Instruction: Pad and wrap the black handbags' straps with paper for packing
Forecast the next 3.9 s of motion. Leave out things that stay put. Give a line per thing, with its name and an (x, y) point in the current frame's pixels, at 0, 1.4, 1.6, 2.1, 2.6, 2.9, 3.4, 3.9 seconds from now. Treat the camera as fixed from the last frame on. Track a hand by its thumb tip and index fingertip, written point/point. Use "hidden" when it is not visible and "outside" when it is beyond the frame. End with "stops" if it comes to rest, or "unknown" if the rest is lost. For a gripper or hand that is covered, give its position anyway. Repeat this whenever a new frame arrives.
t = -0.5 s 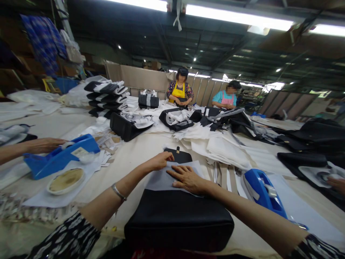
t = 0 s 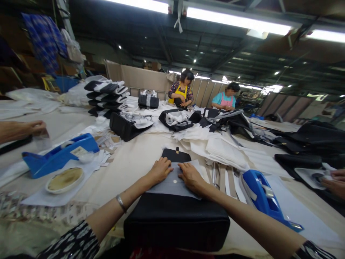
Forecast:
left hand: (173, 168)/(171, 168) (173, 168)/(170, 167) (173, 168)/(170, 167) (172, 164)/(170, 168) (172, 166)/(170, 166) (174, 168)/(170, 165) (170, 170)/(170, 164) (178, 187)/(181, 176)
right hand: (180, 173)/(177, 166) (179, 176)/(184, 169) (179, 176)/(185, 168) (186, 167)/(185, 167) (187, 170)/(184, 166) (184, 171)/(176, 166) (179, 187)/(176, 171) (184, 184)/(179, 175)

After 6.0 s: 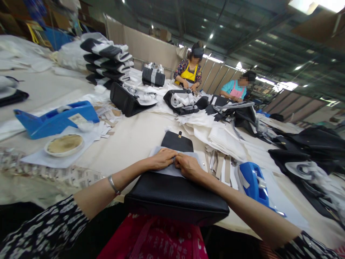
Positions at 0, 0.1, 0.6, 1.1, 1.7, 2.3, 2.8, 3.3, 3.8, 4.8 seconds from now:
left hand: (174, 160)/(180, 159) (174, 161)/(181, 159) (174, 164)/(179, 158) (173, 164)/(179, 160) (175, 166)/(177, 168) (171, 169)/(175, 172) (171, 171)/(176, 171) (174, 170)/(177, 171) (168, 169)/(179, 173) (171, 175)/(176, 178)
right hand: (179, 165)/(177, 167) (179, 165)/(178, 168) (185, 165)/(176, 168) (185, 169)/(175, 172) (184, 171)/(179, 177) (187, 171)/(174, 172) (183, 140)/(182, 138) (181, 132)/(184, 132) (182, 142)/(181, 142) (184, 163)/(176, 161)

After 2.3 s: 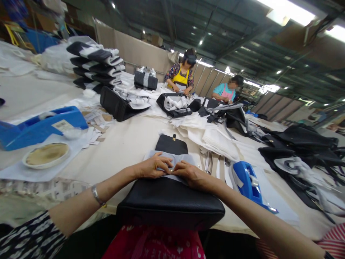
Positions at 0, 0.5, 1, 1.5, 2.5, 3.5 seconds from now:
left hand: (166, 174)/(170, 177) (166, 176)/(171, 176) (169, 175)/(172, 176) (163, 174)/(174, 177) (165, 180)/(171, 183) (162, 183)/(169, 186)
right hand: (182, 175)/(168, 177) (177, 143)/(176, 141) (175, 135)/(178, 135) (176, 146)/(175, 145) (179, 167)/(171, 165) (177, 177)/(171, 178)

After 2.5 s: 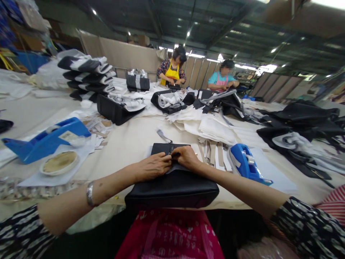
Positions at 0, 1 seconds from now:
right hand: (177, 156)/(170, 156) (177, 166)/(172, 167)

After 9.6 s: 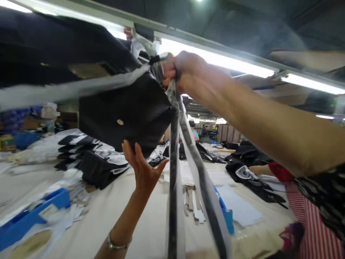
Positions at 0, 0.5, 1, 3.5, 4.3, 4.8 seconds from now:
black handbag with long wrapped straps: (116, 101) (44, 206) (143, 255) (159, 203) (159, 213) (160, 215)
right hand: (168, 61)/(171, 59) (133, 137)/(138, 136) (159, 181)/(163, 179) (155, 234)/(146, 236) unknown

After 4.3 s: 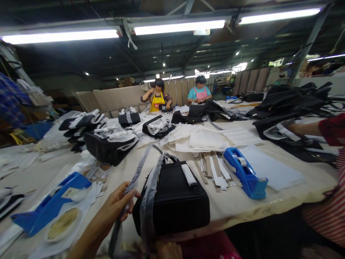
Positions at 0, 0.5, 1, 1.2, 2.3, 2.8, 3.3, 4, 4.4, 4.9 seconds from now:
black handbag with long wrapped straps: (171, 196) (174, 194) (177, 194) (168, 197) (169, 196) (172, 202) (171, 205) (166, 204) (168, 205) (173, 204)
left hand: (136, 187)/(136, 191) (149, 193)/(148, 196) (162, 198)/(163, 198) (141, 181)/(146, 182) (141, 186)/(151, 187) (141, 194)/(147, 192) (147, 203)/(144, 184) (144, 202)/(137, 182) (143, 205)/(135, 183) (145, 206)/(137, 185)

